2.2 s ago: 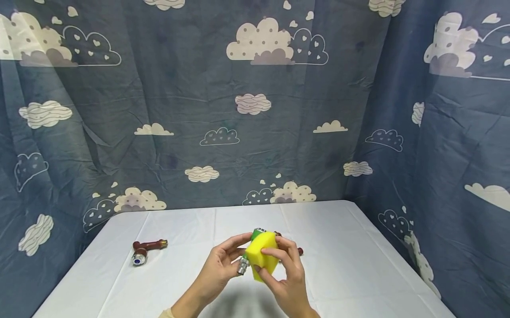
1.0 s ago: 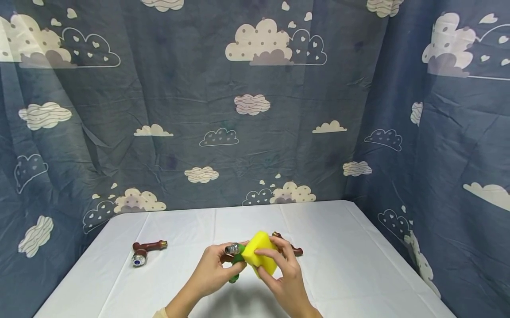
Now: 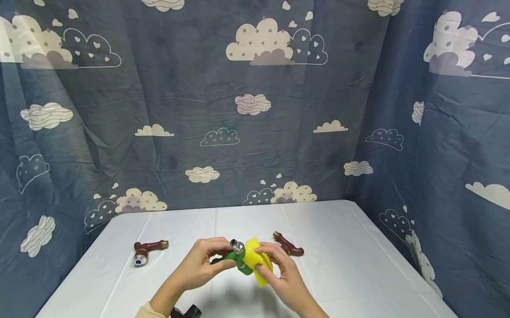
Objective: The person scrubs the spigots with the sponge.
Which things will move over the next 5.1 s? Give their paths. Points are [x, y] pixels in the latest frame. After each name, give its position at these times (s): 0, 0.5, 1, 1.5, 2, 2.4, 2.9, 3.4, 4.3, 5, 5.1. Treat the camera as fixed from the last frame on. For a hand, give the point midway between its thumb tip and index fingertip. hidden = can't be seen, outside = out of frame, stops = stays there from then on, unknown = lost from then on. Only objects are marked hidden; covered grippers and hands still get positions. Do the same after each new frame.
yellow sponge: [257, 260] [261, 266] [263, 260] [261, 254] [264, 248] [264, 243] [260, 250] [264, 259] [259, 260] [268, 243] [269, 239]
green spigot: [237, 259] [239, 258] [241, 246] [239, 244] [242, 246] [241, 248] [242, 255] [246, 264] [233, 242] [227, 234] [229, 234]
left hand: [247, 258] [246, 255] [250, 246] [251, 245] [252, 246] [253, 248] [253, 259] [253, 265] [240, 242] [235, 234] [236, 235]
right hand: [262, 256] [268, 252] [274, 242] [275, 238] [270, 243] [267, 249] [263, 254] [268, 251] [265, 244] [276, 233] [276, 231]

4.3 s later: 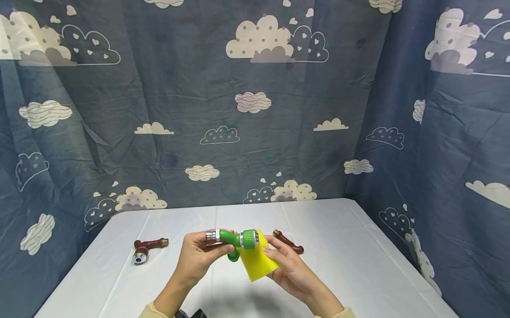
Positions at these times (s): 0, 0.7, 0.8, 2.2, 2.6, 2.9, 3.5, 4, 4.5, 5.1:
yellow sponge: [259, 258] [268, 241] [269, 238] [251, 239] [251, 242] [252, 244] [254, 242] [256, 238] [260, 234] [263, 231]
green spigot: [233, 240] [227, 232] [229, 232] [230, 250] [228, 251] [228, 250] [230, 249] [234, 244] [237, 238] [237, 235]
left hand: [240, 241] [235, 233] [237, 233] [248, 248] [242, 249] [238, 249] [245, 248] [246, 243] [244, 240] [246, 234]
right hand: [266, 242] [276, 232] [276, 229] [254, 243] [254, 247] [255, 247] [257, 237] [259, 235] [265, 228] [268, 224]

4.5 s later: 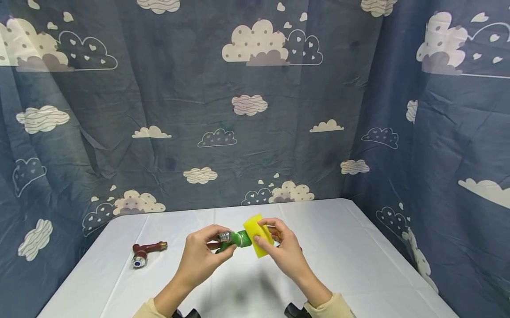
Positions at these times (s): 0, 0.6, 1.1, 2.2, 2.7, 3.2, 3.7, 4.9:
green spigot: [235, 239] [236, 236] [238, 242] [232, 239] [235, 239] [238, 232] [224, 220] [233, 237]
left hand: [243, 240] [245, 235] [250, 235] [243, 235] [241, 234] [238, 230] [226, 223] [241, 240]
right hand: [263, 229] [266, 224] [261, 224] [259, 231] [266, 222] [257, 227] [259, 229] [259, 239]

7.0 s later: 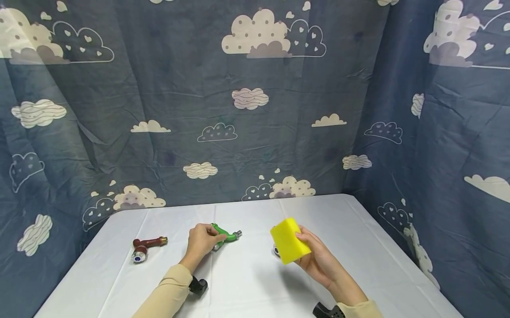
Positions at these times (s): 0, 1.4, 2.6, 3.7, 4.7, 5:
yellow sponge: [289, 241] [286, 241] [284, 244] [282, 243] [277, 245] [264, 252]
brown spigot: [147, 246] [147, 246] [146, 245] [147, 239] [200, 226] [211, 231]
left hand: [231, 235] [186, 227] [151, 247] [150, 240] [199, 223] [211, 224]
right hand: [298, 227] [294, 228] [293, 230] [291, 231] [282, 233] [268, 248]

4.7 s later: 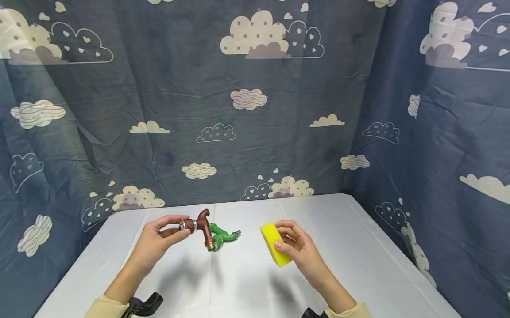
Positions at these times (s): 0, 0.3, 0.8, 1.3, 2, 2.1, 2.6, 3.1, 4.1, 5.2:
yellow sponge: [276, 245] [263, 251] [245, 261] [244, 258] [249, 248] [250, 249] [259, 238] [259, 243] [260, 247] [256, 245]
brown spigot: [200, 226] [214, 229] [233, 236] [233, 269] [234, 271] [235, 271] [245, 260] [249, 241] [240, 230] [234, 228]
left hand: [198, 223] [211, 224] [230, 231] [235, 242] [235, 254] [234, 255] [239, 247] [240, 239] [234, 233] [233, 229]
right hand: [280, 232] [267, 247] [248, 269] [248, 264] [252, 247] [254, 243] [268, 227] [267, 228] [269, 234] [260, 242]

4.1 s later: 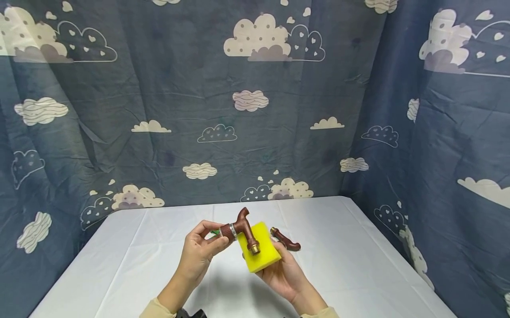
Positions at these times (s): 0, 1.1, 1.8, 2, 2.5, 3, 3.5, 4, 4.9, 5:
yellow sponge: [260, 247] [256, 245] [250, 250] [251, 249] [255, 247] stops
brown spigot: [241, 230] [235, 227] [238, 246] [240, 256] [239, 267] [237, 266] [247, 252] [249, 242] [239, 230] [238, 228]
left hand: [234, 232] [233, 229] [243, 235] [244, 239] [244, 245] [240, 241] [241, 239] [241, 238] [232, 230] [230, 229]
right hand: [269, 234] [260, 242] [254, 252] [255, 251] [258, 244] [264, 236] [263, 237] [264, 236] stops

